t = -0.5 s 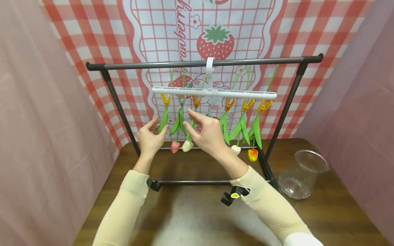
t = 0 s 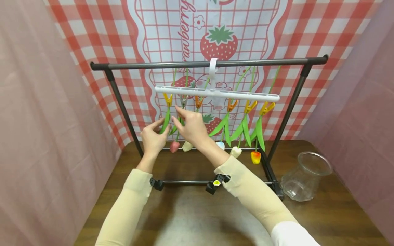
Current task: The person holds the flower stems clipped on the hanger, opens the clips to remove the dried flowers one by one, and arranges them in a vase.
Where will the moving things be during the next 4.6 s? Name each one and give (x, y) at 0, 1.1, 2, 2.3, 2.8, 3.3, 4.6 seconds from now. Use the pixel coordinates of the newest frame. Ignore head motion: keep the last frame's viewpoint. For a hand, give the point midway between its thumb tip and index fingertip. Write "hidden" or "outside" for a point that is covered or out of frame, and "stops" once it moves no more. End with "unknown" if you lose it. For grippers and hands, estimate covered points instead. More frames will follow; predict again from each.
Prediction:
yellow tulip: (166, 122) (168, 123) (166, 127) (160, 137) (154, 148) (170, 152) (210, 151)
left hand: (171, 121) (171, 125) (169, 132) (163, 142) (161, 152) (174, 152) (200, 149)
right hand: (177, 112) (172, 103) (170, 105) (170, 104) (170, 104) (208, 98) (217, 148)

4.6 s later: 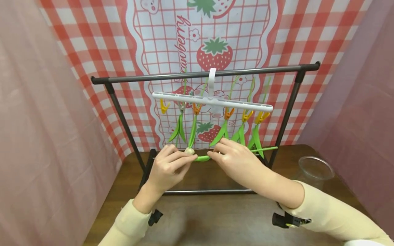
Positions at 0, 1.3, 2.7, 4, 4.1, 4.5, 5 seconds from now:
yellow tulip: (208, 158) (304, 110) (312, 146) (303, 157) (308, 158) stops
left hand: (198, 156) (179, 135) (182, 140) (181, 142) (182, 143) (184, 146) (184, 147)
right hand: (215, 155) (314, 115) (310, 155) (313, 128) (302, 124) (247, 124) (202, 120)

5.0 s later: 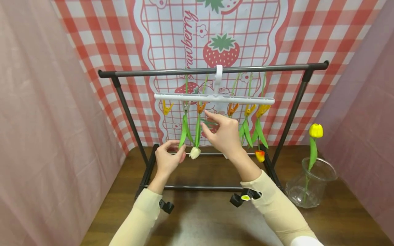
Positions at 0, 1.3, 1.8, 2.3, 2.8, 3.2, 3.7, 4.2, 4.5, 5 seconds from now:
pink tulip: (185, 130) (184, 133) (185, 138) (177, 155) (164, 173) (164, 183) (164, 188) (179, 186) (192, 184) (202, 179)
left hand: (188, 144) (187, 147) (190, 154) (180, 169) (170, 188) (165, 198) (155, 202) (164, 190) (174, 184) (181, 176)
right hand: (207, 117) (188, 112) (189, 113) (186, 113) (187, 111) (187, 112) (199, 118) (210, 149) (209, 172) (219, 177)

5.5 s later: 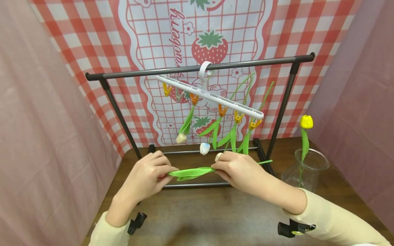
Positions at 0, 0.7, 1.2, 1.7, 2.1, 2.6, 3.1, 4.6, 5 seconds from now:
pink tulip: (198, 172) (210, 162) (225, 147) (240, 135) (252, 127) (278, 113) (307, 103) (311, 133) (305, 136)
cream white tulip: (188, 121) (188, 121) (188, 121) (188, 121) (188, 121) (183, 124) stops
left hand: (179, 172) (180, 161) (176, 139) (186, 129) (189, 128) (190, 131) (190, 134) (188, 136) (188, 137)
right hand: (218, 170) (228, 162) (244, 152) (257, 144) (267, 137) (289, 124) (312, 114) (315, 144) (311, 147)

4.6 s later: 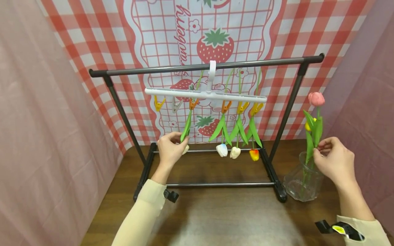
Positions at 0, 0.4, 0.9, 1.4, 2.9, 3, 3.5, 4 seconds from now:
pink tulip: (317, 135) (311, 138) (305, 146) stops
right hand: (320, 147) (317, 150) (315, 154) (322, 136) (200, 106) (199, 105) (197, 103) (196, 102)

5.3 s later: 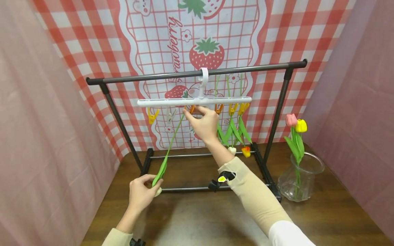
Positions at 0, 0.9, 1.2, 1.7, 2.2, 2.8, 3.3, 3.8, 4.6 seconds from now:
cream white tulip: (164, 165) (158, 181) (162, 183) (171, 179) (182, 171) (188, 167) (192, 166) (199, 157) (252, 112)
left hand: (166, 179) (155, 193) (156, 193) (160, 185) (169, 176) (174, 171) (177, 170) (177, 159) (195, 140)
right hand: (190, 109) (193, 111) (197, 112) (199, 132) (206, 163) (211, 163) (215, 160) (224, 152) (272, 122)

